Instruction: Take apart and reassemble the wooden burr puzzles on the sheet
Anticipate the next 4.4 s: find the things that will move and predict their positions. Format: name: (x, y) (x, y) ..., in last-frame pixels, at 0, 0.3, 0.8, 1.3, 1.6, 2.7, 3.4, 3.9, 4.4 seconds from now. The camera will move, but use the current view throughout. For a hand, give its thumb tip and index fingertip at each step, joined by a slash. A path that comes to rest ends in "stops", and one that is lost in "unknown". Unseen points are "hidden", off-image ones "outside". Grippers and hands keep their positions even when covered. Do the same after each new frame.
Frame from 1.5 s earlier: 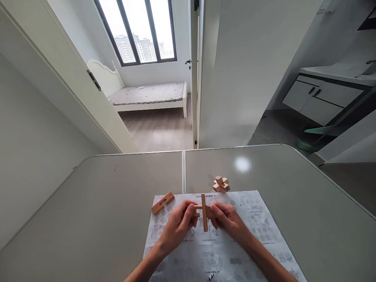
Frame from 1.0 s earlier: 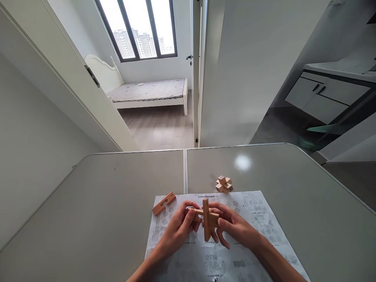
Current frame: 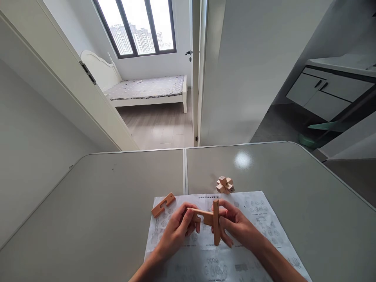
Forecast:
reddish wooden slat with closed slot: (216, 222) (216, 222) (219, 223) (219, 215) (212, 217) (179, 217) (164, 209) stops
reddish wooden slat with side notch: (203, 215) (202, 215) (203, 216) (199, 206) (195, 203) (172, 211) (159, 208) (170, 233) (172, 233)
left hand: (194, 208)/(200, 216) (193, 207)/(198, 215) (195, 209)/(200, 217) (193, 206)/(194, 208) (197, 209)/(195, 208) (178, 218)/(178, 219) (158, 214)/(160, 212) (165, 234)/(162, 245) (166, 235)/(159, 249)
right hand: (216, 216)/(210, 212) (216, 215)/(210, 212) (219, 217)/(210, 212) (219, 210)/(217, 211) (213, 217)/(214, 217) (209, 212)/(206, 206) (209, 212)/(206, 211) stops

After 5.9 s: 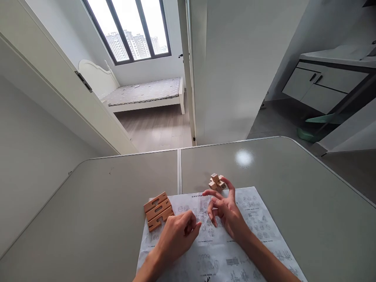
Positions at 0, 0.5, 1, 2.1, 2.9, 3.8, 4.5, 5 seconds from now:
pale notched wooden block: (217, 183) (212, 186) (200, 212) (197, 227) (197, 219) (196, 217) stops
left hand: (197, 223)/(192, 231) (196, 221)/(189, 229) (202, 234)/(193, 202) (197, 246)/(198, 209) (205, 231)/(192, 202) (200, 227)/(193, 201) (199, 227)/(192, 202) (197, 227)/(189, 201)
right hand: (214, 196)/(221, 178) (217, 192)/(216, 192) (213, 213)/(217, 219) (196, 228)/(196, 237) (197, 219)/(197, 219) (197, 219)/(198, 221) (198, 218)/(197, 220) (196, 219)/(196, 217)

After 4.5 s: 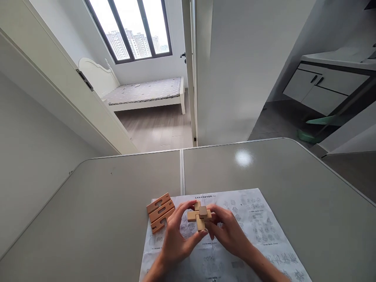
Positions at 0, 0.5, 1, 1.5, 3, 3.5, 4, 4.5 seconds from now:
pale notched wooden block: (200, 218) (198, 218) (195, 213) (197, 223) (201, 227) (197, 222) stops
left hand: (204, 229)/(196, 203) (201, 229)/(193, 202) (199, 222)/(194, 201) (194, 226)/(199, 204) (204, 240)/(202, 210) (202, 234)/(200, 210) stops
right hand: (202, 219)/(202, 221) (201, 220)/(201, 219) (201, 218)/(200, 215) (198, 243)/(196, 208) (204, 220)/(199, 226) (202, 221)/(196, 219) (202, 220)/(197, 218) (202, 222)/(197, 224)

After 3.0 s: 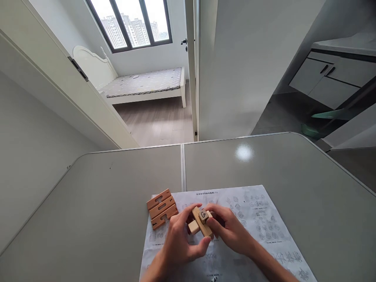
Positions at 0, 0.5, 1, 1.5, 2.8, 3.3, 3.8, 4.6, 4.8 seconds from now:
pale notched wooden block: (202, 224) (198, 219) (198, 219) (198, 221) (194, 219) (194, 217) (192, 216) (178, 219) (170, 230)
pale notched wooden block: (194, 226) (191, 224) (190, 223) (190, 223) (201, 217) (201, 217) (200, 216) (195, 205) (195, 206)
pale notched wooden key block with marked end: (204, 216) (200, 213) (201, 212) (200, 213) (196, 217) (196, 220) (196, 217) (200, 206) (200, 206)
left hand: (205, 237)/(203, 207) (204, 231)/(201, 208) (207, 231)/(200, 206) (204, 230)/(199, 207) (191, 211)/(197, 203) (195, 212)/(199, 203) (195, 212)/(195, 201) (181, 225)/(179, 218) (174, 234)/(175, 227)
right hand: (205, 218)/(200, 223) (204, 218)/(197, 216) (204, 218)/(197, 215) (203, 220)/(198, 221) (203, 221)/(199, 218) (204, 220)/(199, 214) (203, 220)/(198, 211) (206, 210)/(203, 206) (206, 211)/(202, 206)

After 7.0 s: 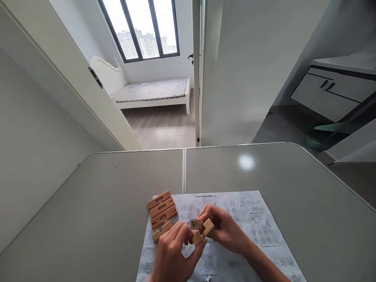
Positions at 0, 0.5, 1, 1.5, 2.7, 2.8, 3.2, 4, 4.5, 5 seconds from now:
pale notched wooden block: (203, 233) (172, 244) (164, 236) stops
pale notched wooden key block with marked end: (197, 225) (195, 215) (189, 230) (177, 246) (168, 244) stops
left hand: (198, 235)/(192, 245) (165, 248)/(164, 245) (159, 239)/(154, 233) (150, 193)/(148, 196) (152, 186)/(152, 189) stops
right hand: (198, 230)/(203, 226) (197, 225)/(201, 222) (193, 238)/(195, 233) (184, 245)/(181, 244) (175, 242)/(176, 242) (175, 240)/(176, 242) (177, 238)/(177, 233) (182, 224)/(182, 231) stops

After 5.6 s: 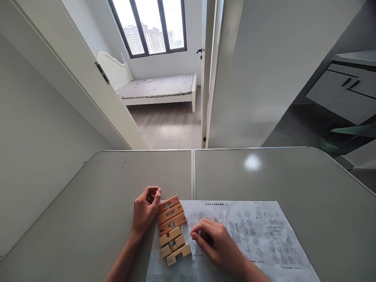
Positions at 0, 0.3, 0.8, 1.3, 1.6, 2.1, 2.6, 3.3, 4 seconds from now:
reddish wooden slat with side notch: (169, 204) (169, 204) (169, 204) (169, 204) (169, 204) (169, 204) (169, 204) (175, 200) (181, 198)
reddish wooden slat with closed slot: (170, 213) (170, 213) (170, 213) (170, 213) (170, 213) (170, 213) (170, 213) (176, 209) (183, 207)
reddish wooden slat with side notch: (172, 222) (172, 222) (172, 222) (172, 222) (172, 222) (172, 222) (172, 222) (180, 217) (186, 215)
left hand: (161, 190)/(160, 194) (163, 191)/(162, 194) (169, 210)/(168, 204) (168, 222)/(171, 206) (168, 221)/(169, 211) (168, 220)/(168, 211) (169, 219)/(169, 214) (172, 219)/(174, 211) (179, 217)/(179, 209)

